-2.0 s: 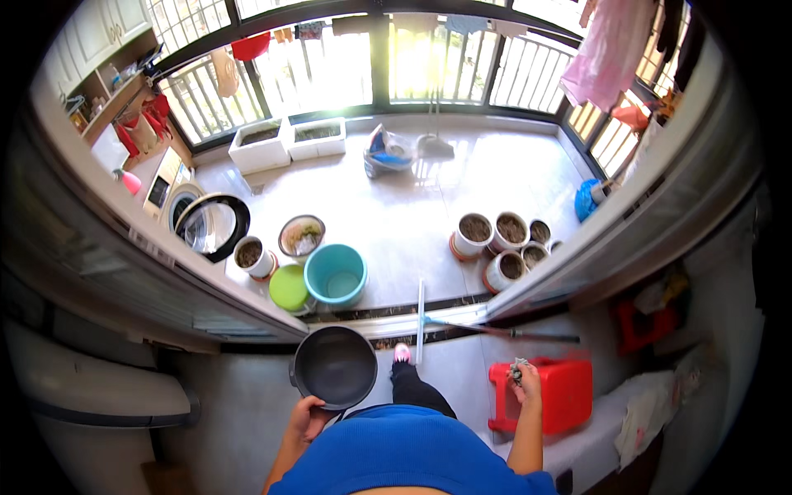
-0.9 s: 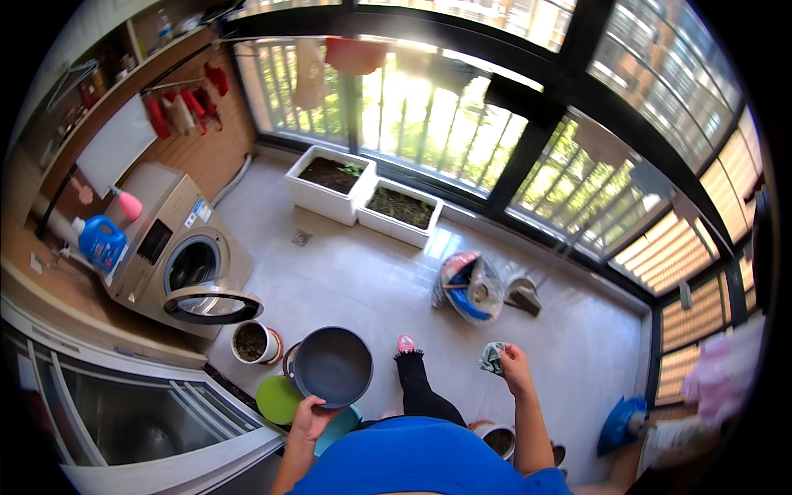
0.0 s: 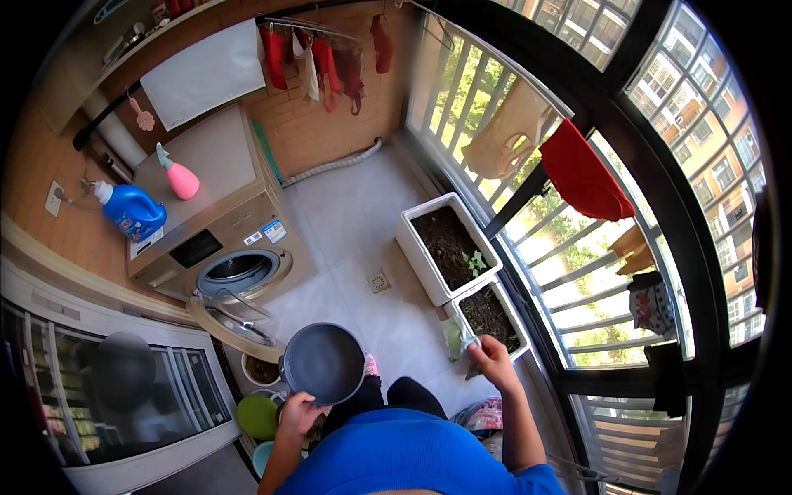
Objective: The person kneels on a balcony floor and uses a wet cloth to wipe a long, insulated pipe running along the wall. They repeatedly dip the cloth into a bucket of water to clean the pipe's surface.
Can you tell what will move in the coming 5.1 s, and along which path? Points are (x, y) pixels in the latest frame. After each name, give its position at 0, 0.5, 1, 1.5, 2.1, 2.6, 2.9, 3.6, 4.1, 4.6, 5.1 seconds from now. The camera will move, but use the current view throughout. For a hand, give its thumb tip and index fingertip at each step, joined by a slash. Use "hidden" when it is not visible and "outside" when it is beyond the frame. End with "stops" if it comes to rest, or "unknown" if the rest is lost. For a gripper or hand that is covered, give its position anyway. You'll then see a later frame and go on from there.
dark gray basin: (324, 364) (328, 262) (335, 203) (361, 179) (377, 186) (380, 198) (383, 204) (383, 194) stops
small green cloth: (459, 339) (442, 202) (395, 175) (403, 166) (410, 173) (405, 188) (403, 182) (381, 200) (377, 194) (380, 187) hidden
left hand: (310, 398)/(321, 382) (322, 292)/(328, 280) (326, 222)/(319, 210) (347, 188)/(345, 181) (364, 190)/(368, 189) (369, 201)/(371, 201) (371, 206)/(371, 205) (375, 201)/(375, 197) (376, 190)/(379, 194) (372, 184)/(377, 191) (383, 184)/(385, 190)
right hand: (470, 346)/(468, 351) (443, 202)/(440, 205) (401, 160)/(400, 165) (409, 158)/(408, 162) (411, 168)/(414, 171) (407, 180)/(410, 182) (405, 177)/(406, 179) (378, 206)/(379, 201) (379, 192)/(379, 192) (381, 188)/(378, 187) (379, 191)/(376, 194)

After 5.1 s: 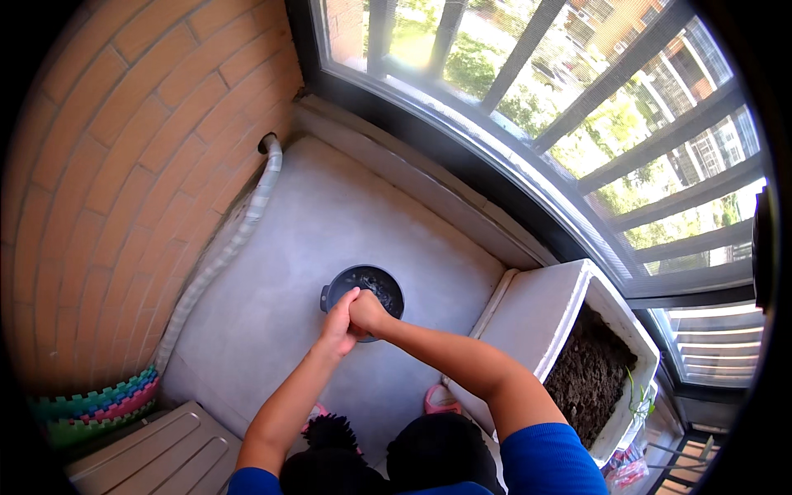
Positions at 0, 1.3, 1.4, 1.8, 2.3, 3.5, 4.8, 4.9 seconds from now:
small green cloth: hidden (304, 343) (297, 358) (221, 381) (193, 381) (177, 370) (187, 352) (179, 370)
left hand: (353, 287)/(367, 294) (309, 339)/(305, 323) (295, 351)/(292, 338) (215, 378)/(213, 376) (197, 380)/(187, 382) (187, 358)/(180, 360) (208, 347)/(196, 346) (197, 362)/(188, 363)
right hand: (350, 303)/(346, 311) (317, 339)/(317, 332) (304, 348)/(302, 343) (318, 343)/(318, 347) (313, 341)/(312, 345) (328, 353)/(327, 356) stops

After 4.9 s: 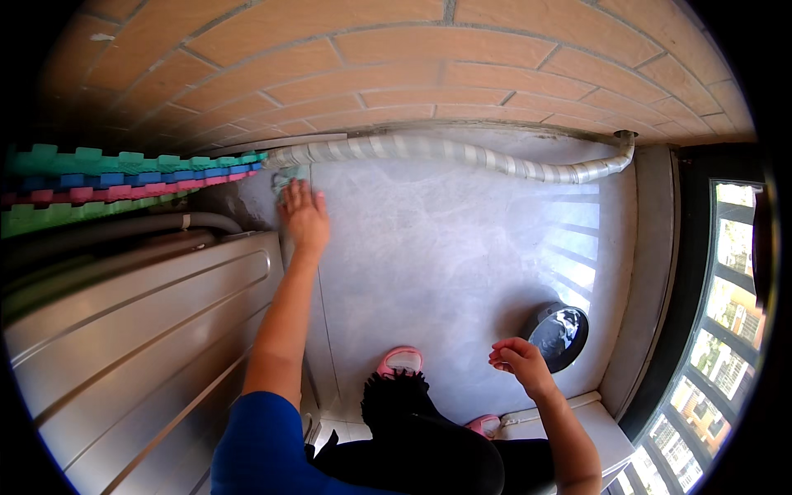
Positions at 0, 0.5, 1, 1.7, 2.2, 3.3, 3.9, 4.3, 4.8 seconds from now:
small green cloth: (288, 179) (480, 237) (273, 180) (376, 231) (357, 169) (251, 182) (381, 265) (307, 232) (327, 329)
left hand: (323, 193)/(308, 181) (482, 275)/(487, 255) (301, 183)/(295, 171) (359, 243)/(365, 224) (359, 175)/(347, 158) (263, 190)/(265, 193) (374, 285)/(376, 265) (327, 259)/(315, 236) (336, 343)/(324, 327)

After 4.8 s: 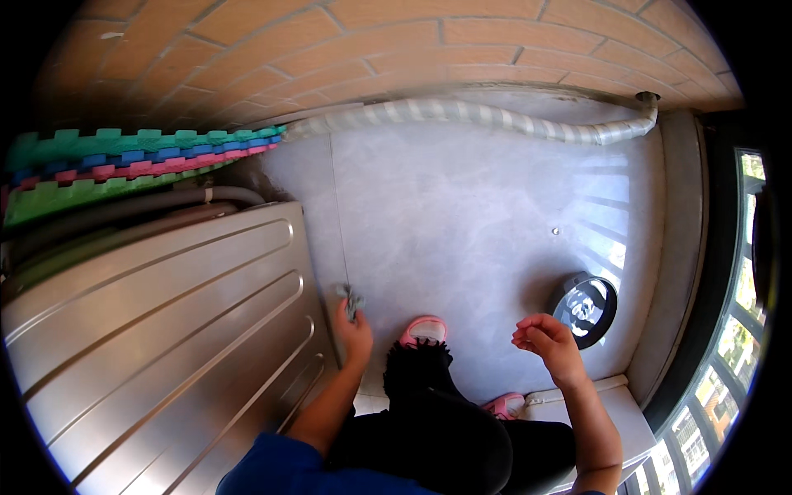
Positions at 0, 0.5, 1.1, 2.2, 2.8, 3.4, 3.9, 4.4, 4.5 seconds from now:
small green cloth: (350, 299) (331, 299) (303, 219) (351, 171) (513, 257) (580, 306) (600, 330) stops
left hand: (360, 313)/(347, 297) (349, 297)/(326, 299) (333, 199)/(306, 217) (370, 198)/(364, 179) (504, 276)/(516, 257) (576, 319)/(569, 301) (572, 334)/(589, 293) (590, 358)/(615, 349) (593, 364)/(620, 356)
right hand: (530, 328)/(521, 326) (526, 332)/(518, 330) (531, 332)/(522, 329) (532, 332)/(524, 330) (557, 331)/(553, 320) (585, 317)/(592, 309) (619, 340)/(616, 333) (588, 340)/(603, 319) (581, 337)/(599, 310)

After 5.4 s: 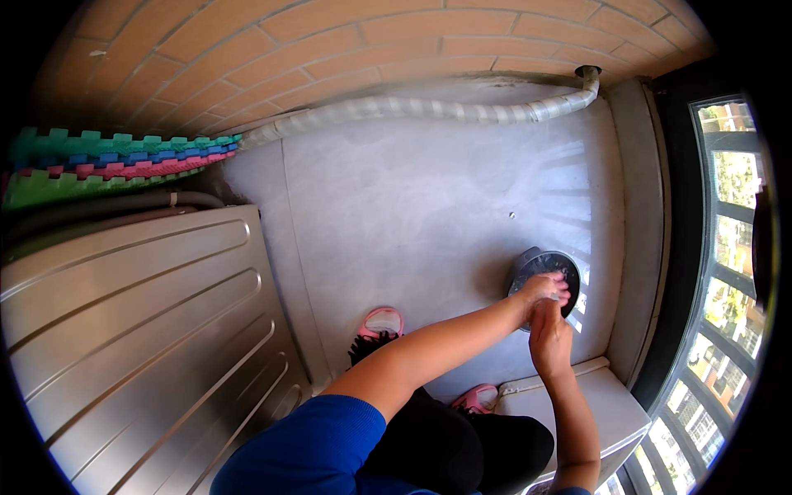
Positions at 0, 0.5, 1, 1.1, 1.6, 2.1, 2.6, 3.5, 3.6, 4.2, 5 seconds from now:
small green cloth: (548, 301) (553, 287) (566, 291) (566, 294) (587, 335) (592, 322) (552, 278) (259, 133) (261, 131) (407, 98) (261, 148)
left hand: (560, 278)/(560, 274) (547, 307)/(552, 278) (569, 300)/(563, 290) (563, 302)/(562, 290) (587, 345)/(576, 319) (595, 333)/(564, 329) (557, 276)/(541, 293) (266, 134)/(254, 132) (269, 132)/(258, 128) (427, 116)/(426, 104) (262, 150)/(252, 149)
right hand: (541, 309)/(547, 307) (544, 294)/(549, 287) (577, 295)/(561, 284) (577, 294)/(553, 284) (565, 350)/(566, 339) (561, 330)/(563, 328) (547, 291)/(556, 276) (494, 281)/(488, 279) (498, 289)/(493, 287) (508, 310)/(502, 309) (515, 312)/(509, 311)

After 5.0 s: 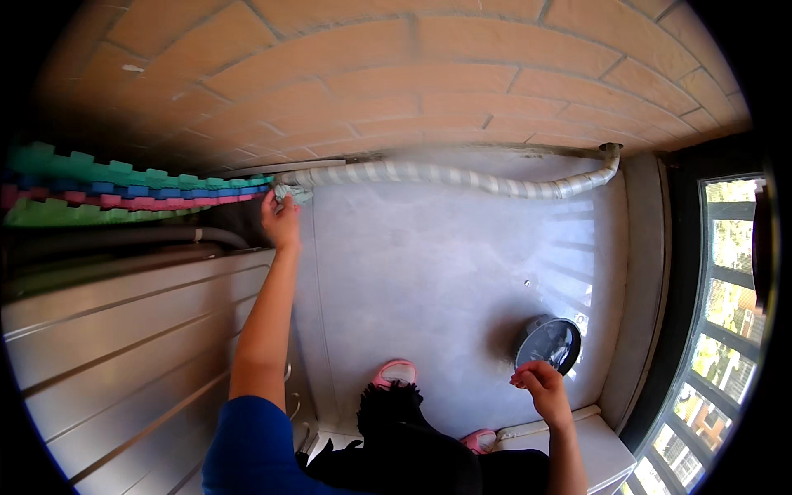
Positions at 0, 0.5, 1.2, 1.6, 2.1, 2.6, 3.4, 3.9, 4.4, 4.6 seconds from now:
small green cloth: (292, 193) (293, 155) (321, 146) (253, 136) (331, 151) (437, 146) (408, 244) (418, 256) (411, 256) (380, 241)
left hand: (291, 193)/(281, 190) (292, 152)/(279, 157) (313, 145)/(306, 143) (266, 132)/(253, 133) (333, 151)/(320, 149) (444, 139)/(436, 139) (352, 258)/(348, 249) (347, 289)/(343, 280) (366, 305)/(349, 287) (372, 324)/(361, 312)
right hand: (524, 373)/(519, 372) (522, 377)/(517, 376) (531, 377)/(526, 375) (529, 379)/(524, 378) (531, 383)/(525, 380) (535, 375)/(530, 374) (447, 285)/(449, 274) (427, 251)/(429, 240) (420, 266)/(415, 257) (388, 261)/(379, 253)

